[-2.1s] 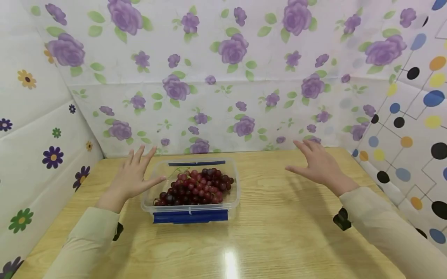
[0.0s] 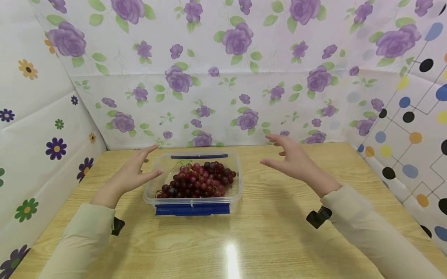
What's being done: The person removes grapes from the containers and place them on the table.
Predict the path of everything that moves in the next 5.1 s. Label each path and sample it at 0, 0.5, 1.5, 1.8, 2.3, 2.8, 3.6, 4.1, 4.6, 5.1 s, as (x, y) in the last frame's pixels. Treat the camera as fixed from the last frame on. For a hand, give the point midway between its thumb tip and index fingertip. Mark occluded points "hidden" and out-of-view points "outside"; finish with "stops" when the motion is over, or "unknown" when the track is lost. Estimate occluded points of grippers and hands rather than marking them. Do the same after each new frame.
left hand: (160, 156) (160, 159) (154, 162) stops
right hand: (259, 147) (250, 147) (237, 149) (232, 152) (223, 155) (217, 158) (208, 164) (202, 167) (195, 169) (195, 170)

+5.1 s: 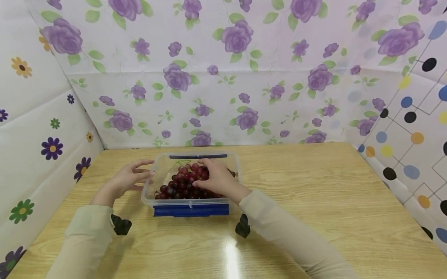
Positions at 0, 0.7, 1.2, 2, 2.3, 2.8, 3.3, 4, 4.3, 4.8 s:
right hand: (193, 171) (196, 176) (195, 181) (194, 183) (194, 181) (194, 180) (194, 179) (196, 174) (197, 175) (200, 171)

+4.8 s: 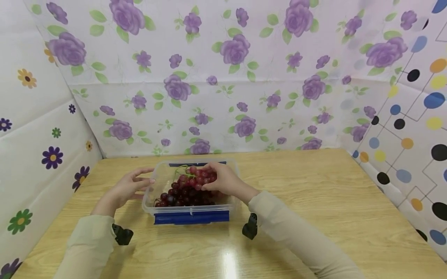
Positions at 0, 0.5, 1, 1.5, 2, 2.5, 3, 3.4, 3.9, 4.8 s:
light red grape bunch: (203, 176) (206, 171) (212, 170) (219, 166) (226, 165) (235, 166) (246, 165) (252, 164) (258, 163) (266, 168)
right hand: (200, 177) (206, 173) (211, 170) (218, 165) (225, 164) (234, 166) (243, 164) (249, 163) (254, 163) (262, 167)

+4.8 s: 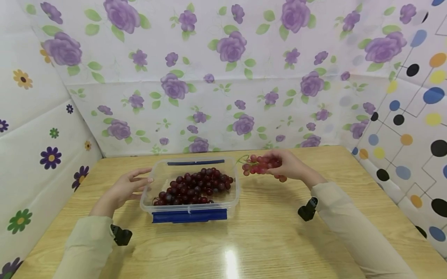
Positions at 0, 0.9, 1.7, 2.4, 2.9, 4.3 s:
light red grape bunch: (263, 166) (271, 171) (271, 177) (271, 179) stops
right hand: (260, 165) (267, 171) (268, 176) (269, 178) (271, 180) (277, 180)

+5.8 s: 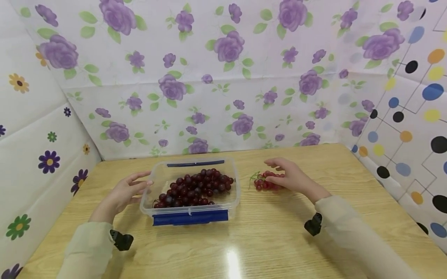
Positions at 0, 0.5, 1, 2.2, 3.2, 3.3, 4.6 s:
right hand: (262, 169) (251, 166) (240, 165) (215, 168) (204, 172) (203, 172) (201, 176)

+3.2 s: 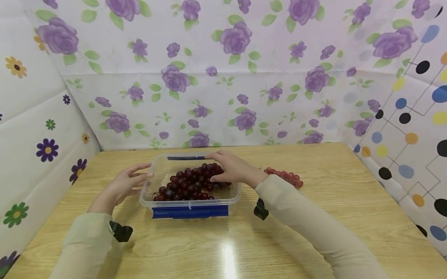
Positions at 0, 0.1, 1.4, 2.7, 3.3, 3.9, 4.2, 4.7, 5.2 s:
right hand: (206, 167) (205, 167) (202, 171) (205, 175) (205, 178) (206, 174) stops

